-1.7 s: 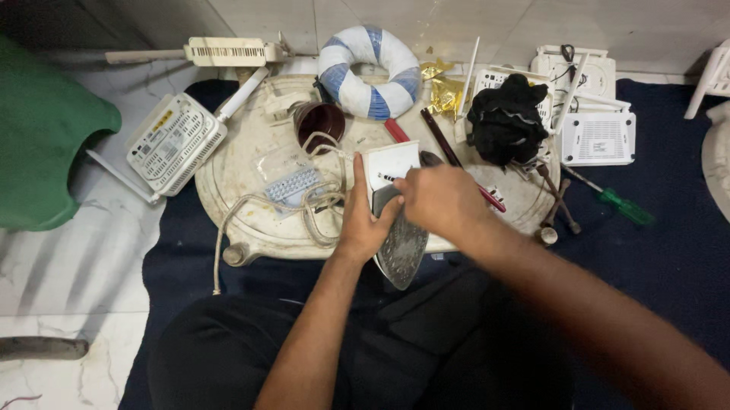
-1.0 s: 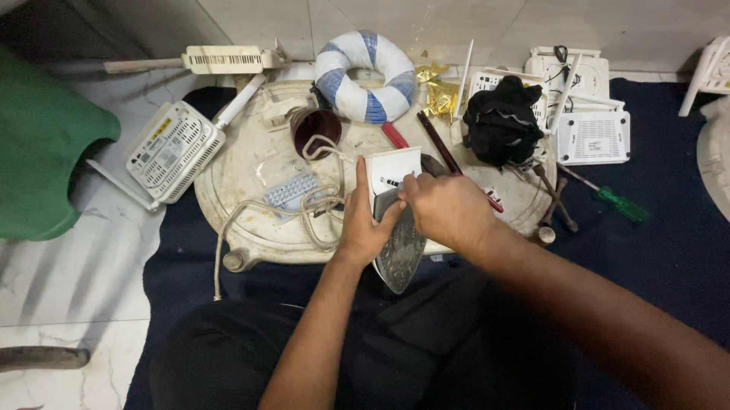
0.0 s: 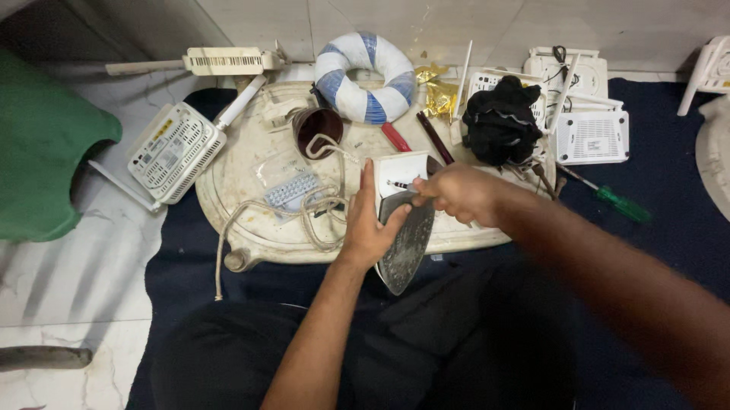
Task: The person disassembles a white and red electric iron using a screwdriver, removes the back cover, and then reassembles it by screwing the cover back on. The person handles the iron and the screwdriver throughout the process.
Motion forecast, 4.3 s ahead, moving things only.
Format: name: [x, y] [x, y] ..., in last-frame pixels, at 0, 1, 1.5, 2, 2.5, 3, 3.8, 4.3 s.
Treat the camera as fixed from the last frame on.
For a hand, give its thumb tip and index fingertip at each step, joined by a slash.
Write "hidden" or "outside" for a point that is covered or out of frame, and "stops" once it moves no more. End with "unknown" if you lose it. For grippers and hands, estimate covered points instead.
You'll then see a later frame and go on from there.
white electric iron with grey soleplate: [401, 222] [397, 220] [398, 223] [399, 221] [397, 221] [398, 223] [387, 220] [387, 221]
light green and grey screwdriver: [416, 189] [411, 185] [413, 187] [411, 187] [406, 185] [414, 195] [430, 191] [438, 202]
left hand: [405, 208]/[364, 157] [398, 203]/[355, 156] [399, 206]/[361, 157] [402, 206]/[364, 157] [398, 205]/[358, 157] [398, 207]/[360, 161] [392, 205]/[345, 147] [396, 207]/[376, 158]
right hand: [405, 184]/[415, 192] [417, 203]/[418, 185] [412, 190]/[425, 193] [405, 186]/[419, 199] [416, 199]/[415, 184] [412, 186]/[407, 210] [410, 189]/[417, 184] [432, 209]/[430, 183]

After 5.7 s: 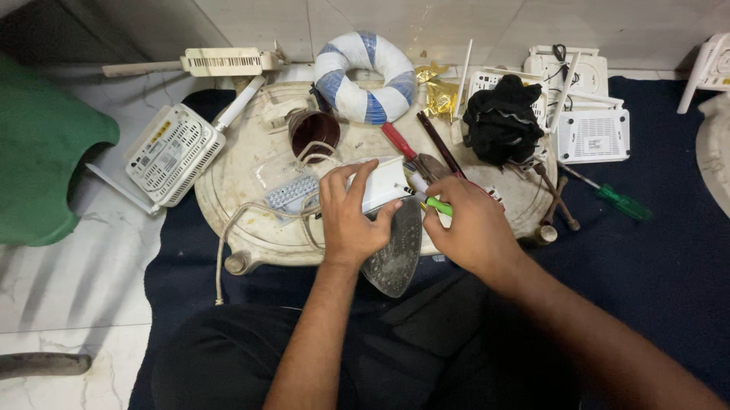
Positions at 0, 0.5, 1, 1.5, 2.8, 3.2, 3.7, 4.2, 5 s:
light green and grey screwdriver: [435, 203] [429, 203] [426, 195] [424, 195] [419, 195] [412, 200] [415, 184] [417, 178] [418, 174]
right hand: [429, 211]/[434, 193] [422, 211]/[425, 195] [424, 201]/[429, 183] [424, 201]/[426, 187] [414, 204]/[424, 178] [405, 205]/[412, 182] [405, 185]/[412, 169] [424, 178]/[427, 154] [411, 170]/[424, 157]

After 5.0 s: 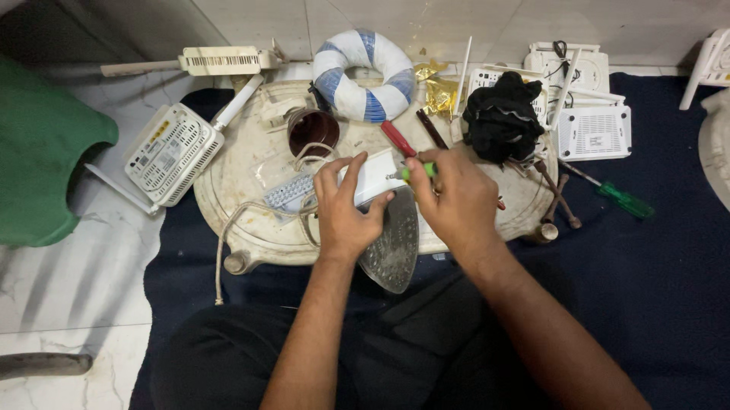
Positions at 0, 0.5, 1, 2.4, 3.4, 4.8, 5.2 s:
light green and grey screwdriver: [417, 172] [418, 172] [417, 176] [417, 186] [427, 173] [434, 194] [433, 197]
left hand: [391, 196]/[364, 153] [389, 195]/[362, 153] [390, 196]/[363, 155] [392, 201]/[373, 155] [398, 203]/[383, 162] stops
right hand: [410, 168]/[423, 155] [425, 173]/[427, 160] [414, 181]/[420, 162] [422, 192]/[419, 180] [430, 178]/[437, 159] [428, 197]/[442, 188] [422, 198]/[436, 192]

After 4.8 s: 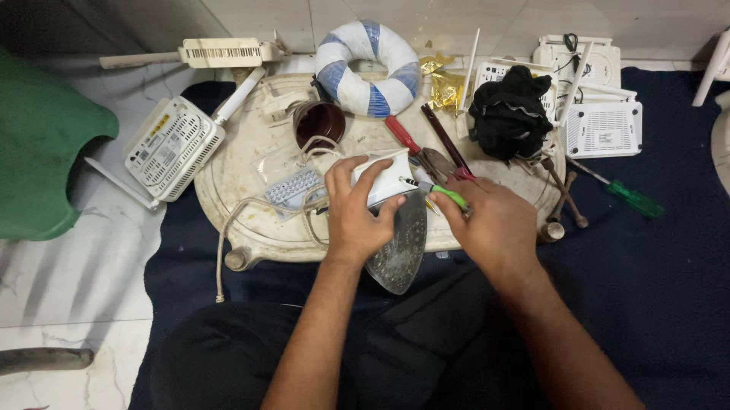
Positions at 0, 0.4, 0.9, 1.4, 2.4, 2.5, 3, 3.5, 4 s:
light green and grey screwdriver: [440, 192] [440, 195] [442, 197] [438, 207] [439, 200] [439, 197] [436, 186] [437, 180] [433, 178]
left hand: [401, 199]/[388, 163] [403, 199]/[387, 164] [402, 199]/[388, 165] [404, 200]/[389, 165] [403, 200]/[389, 166] [405, 200]/[390, 165] [401, 197]/[387, 165] [406, 202]/[394, 175] [404, 202]/[395, 177]
right hand: [434, 196]/[449, 186] [428, 197]/[443, 190] [428, 199]/[444, 190] [428, 208]/[442, 198] [436, 206]/[448, 177] [439, 202]/[450, 175] [449, 186]/[454, 173] [455, 175]/[456, 159] [448, 174]/[455, 159]

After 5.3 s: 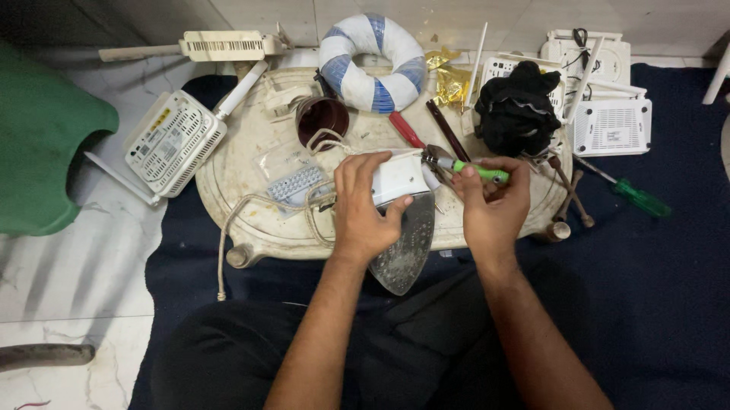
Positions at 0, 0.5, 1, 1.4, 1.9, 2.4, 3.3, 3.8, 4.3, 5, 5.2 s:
light green and grey screwdriver: [469, 170] [447, 174] [451, 179] [444, 184] [449, 187] [451, 186] hidden hidden hidden hidden hidden
yellow screwdriver: [432, 194] [432, 194] [432, 194] [432, 194] [432, 194] [432, 194] [435, 177] [437, 169] [464, 160] [459, 169] [459, 170]
left hand: [408, 200]/[385, 153] [411, 202]/[391, 155] [407, 193]/[394, 165] [402, 188]/[394, 177] [394, 191]/[392, 186] [384, 180]/[382, 181] [401, 195]/[412, 175] [402, 187]/[400, 167] [417, 194]/[398, 154] stops
right hand: [467, 169]/[485, 163] [447, 174]/[466, 166] [462, 177]/[469, 171] [454, 183]/[459, 177] [459, 184]/[467, 175] [449, 187]/[455, 180] [412, 193]/[415, 180] [433, 185]/[436, 179] [444, 170]/[467, 148] [439, 174]/[463, 158] [438, 174]/[463, 160]

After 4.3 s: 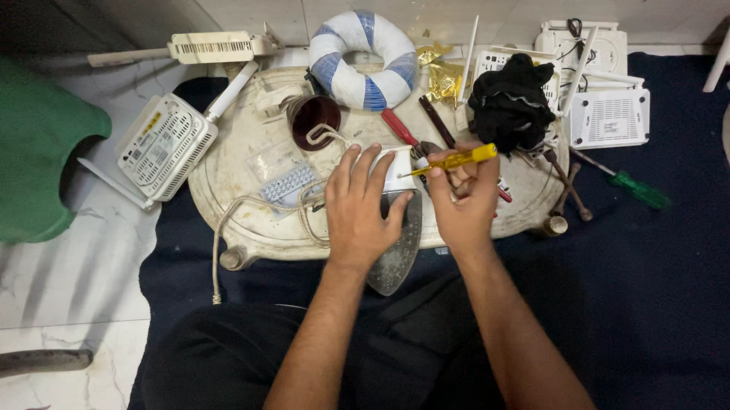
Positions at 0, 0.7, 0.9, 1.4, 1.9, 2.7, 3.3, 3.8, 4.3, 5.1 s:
yellow screwdriver: [452, 161] [449, 170] [450, 171] [446, 174] [448, 176] [422, 196] [421, 177] [414, 177] [416, 178] [428, 176]
left hand: [409, 194]/[388, 155] [409, 193]/[386, 155] [407, 193]/[386, 157] [407, 193]/[388, 160] [405, 189]/[398, 168] [395, 189]/[393, 174] [393, 184]/[376, 160] [392, 184]/[376, 159] [393, 186]/[378, 159] [400, 187]/[384, 160]
right hand: [436, 169]/[458, 146] [431, 173]/[454, 157] [430, 173]/[454, 158] [427, 177]/[451, 161] [420, 175]/[452, 161] [404, 201]/[428, 169] [420, 181]/[433, 166] [419, 178]/[419, 161] [417, 182]/[420, 166] [431, 174]/[442, 155]

